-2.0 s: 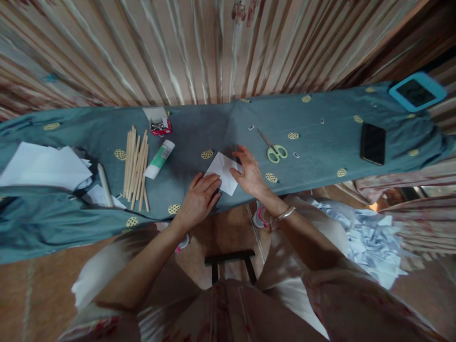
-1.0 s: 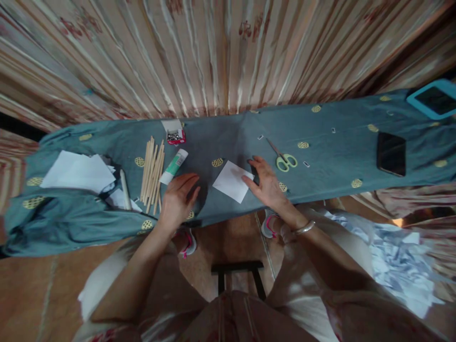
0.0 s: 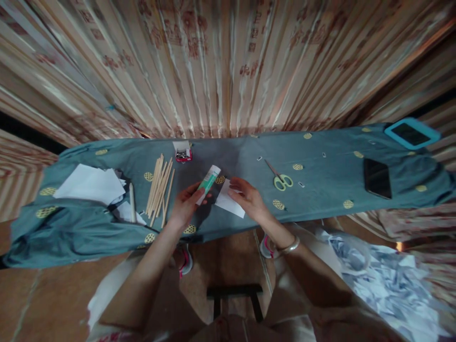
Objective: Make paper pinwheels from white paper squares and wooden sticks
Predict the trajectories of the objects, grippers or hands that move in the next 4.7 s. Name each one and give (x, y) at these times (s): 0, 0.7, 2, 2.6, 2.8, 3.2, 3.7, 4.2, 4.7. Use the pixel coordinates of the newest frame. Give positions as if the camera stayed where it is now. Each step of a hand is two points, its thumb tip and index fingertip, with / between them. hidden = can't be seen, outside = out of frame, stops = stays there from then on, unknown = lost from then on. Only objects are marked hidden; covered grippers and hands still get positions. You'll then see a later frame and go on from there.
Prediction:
green and white glue stick: (208, 183) (232, 185) (251, 180) (248, 185) (248, 185) (246, 184) stops
white glue stick cap: (199, 198) (218, 197) (189, 194) stops
left hand: (207, 188)/(206, 184) (223, 196)/(223, 194) (235, 218)/(237, 201) (237, 222)/(239, 204) unknown
right hand: (227, 191)/(228, 180) (233, 181)/(233, 184) (243, 185)/(242, 183) (236, 194)/(240, 192) (236, 193)/(241, 192) (235, 193)/(240, 190) (232, 194)/(238, 194) (232, 198)/(239, 196) (234, 198)/(242, 197)

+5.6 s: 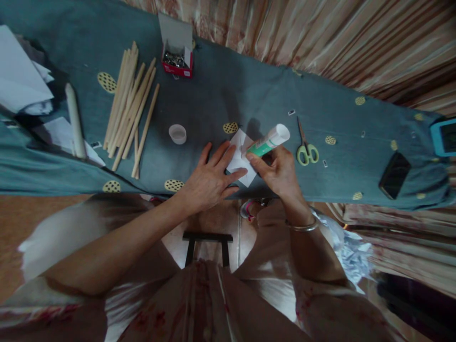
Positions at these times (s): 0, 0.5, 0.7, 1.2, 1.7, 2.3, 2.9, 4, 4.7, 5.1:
white paper square (pinwheel): (242, 158) (242, 158) (242, 159) (243, 158) (243, 158) (244, 157) (257, 160) stops
green and white glue stick: (267, 143) (263, 142) (261, 142) (264, 146) (268, 144) (261, 141) (290, 130) (252, 127) (254, 128) (249, 128)
white glue stick cap: (177, 134) (177, 134) (177, 134) (177, 134) (177, 134) (177, 134) (177, 134) (202, 133) (198, 125) (201, 122)
left hand: (236, 188)/(246, 172) (236, 189)/(245, 172) (236, 189)/(246, 172) (235, 189)/(247, 171) (235, 188)/(246, 172) (235, 189)/(245, 172) (224, 164)/(228, 142) (206, 143)/(196, 125) (203, 130)/(194, 114) (203, 123)/(198, 118)
right hand: (247, 154)/(253, 154) (243, 153)/(249, 152) (241, 155)/(250, 156) (243, 160)/(251, 158) (247, 156)/(254, 156) (241, 154)/(250, 156) (301, 115)/(266, 128) (255, 123)/(250, 128) (258, 124)/(255, 126) (253, 126)/(252, 127)

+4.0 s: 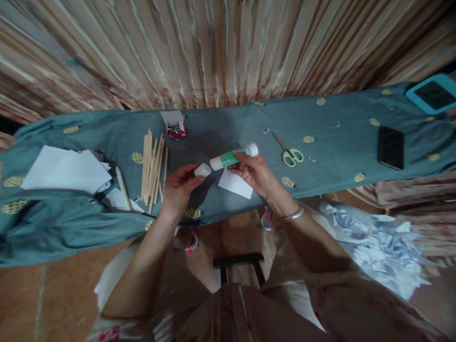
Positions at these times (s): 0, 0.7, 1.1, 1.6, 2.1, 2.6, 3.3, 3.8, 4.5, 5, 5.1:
green and white glue stick: (234, 157) (236, 156) (233, 157) (231, 160) (228, 160) (222, 168) (196, 166) stops
white glue stick cap: (202, 171) (198, 168) (200, 165) (204, 166) (207, 167) (204, 176) (182, 174) stops
left hand: (207, 177)/(198, 166) (203, 170)/(195, 161) (201, 164)/(198, 162) (206, 169)/(200, 161) (211, 171)/(202, 163) (219, 176)/(210, 166) (194, 173)/(190, 166) (237, 194)/(241, 188) (240, 195)/(242, 192) stops
right hand: (234, 155)/(233, 157) (237, 154)/(237, 154) (234, 156)/(235, 155) (232, 157)/(233, 157) (228, 159)/(229, 159) (223, 167)/(225, 165) (248, 169)/(246, 170) (255, 182)/(245, 182) (249, 189)/(246, 188) stops

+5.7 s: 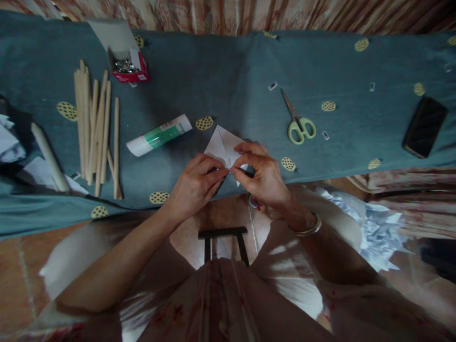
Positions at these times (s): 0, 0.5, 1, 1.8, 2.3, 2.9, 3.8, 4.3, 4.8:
left hand: (225, 178)/(232, 175) (225, 178)/(232, 175) (225, 178)/(232, 175) (226, 180)/(234, 176) (225, 180)/(235, 175) (226, 179)/(233, 177) (212, 167)/(219, 164) (226, 182)/(225, 177) (224, 182)/(225, 179)
right hand: (234, 168)/(233, 172) (235, 167)/(226, 166) (236, 171)/(221, 169) (238, 171)/(224, 169) (238, 170)/(224, 166) (233, 169)/(221, 166) (251, 162)/(237, 150) (249, 171)/(235, 162) (244, 179)/(235, 164)

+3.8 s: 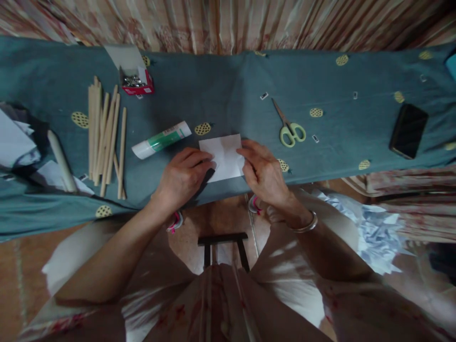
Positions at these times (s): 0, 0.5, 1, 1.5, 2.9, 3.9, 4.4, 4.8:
left hand: (210, 168)/(217, 166) (223, 182)/(222, 178) (221, 182)/(222, 180) (224, 187)/(226, 181) stops
right hand: (246, 163)/(233, 153) (245, 172)/(231, 164) (240, 180)/(232, 166) (235, 176)/(232, 179) (229, 173)/(231, 169) (231, 174)/(224, 170) (231, 175)/(222, 172) (231, 175)/(221, 173)

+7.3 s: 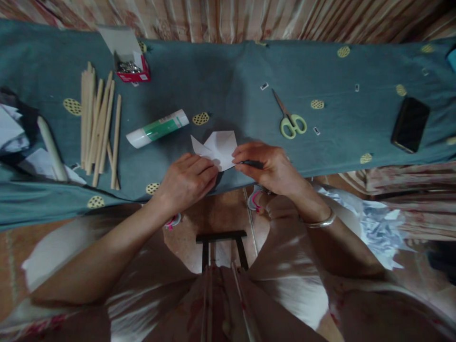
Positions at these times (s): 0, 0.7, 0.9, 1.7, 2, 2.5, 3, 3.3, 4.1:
white paper square (pinwheel): (217, 152) (220, 155) (220, 154) (221, 156) (222, 157) stops
left hand: (215, 174)/(215, 174) (217, 178)/(216, 179) (215, 176)/(217, 176) (219, 181)/(227, 175) (220, 180)/(225, 175) (220, 180)/(223, 177) (220, 183)/(229, 176) stops
right hand: (237, 166)/(231, 166) (237, 165)/(226, 165) (238, 168)/(229, 166) (230, 160)/(226, 166) (241, 158)/(236, 161) (237, 173)/(234, 171) (232, 166)/(230, 169) stops

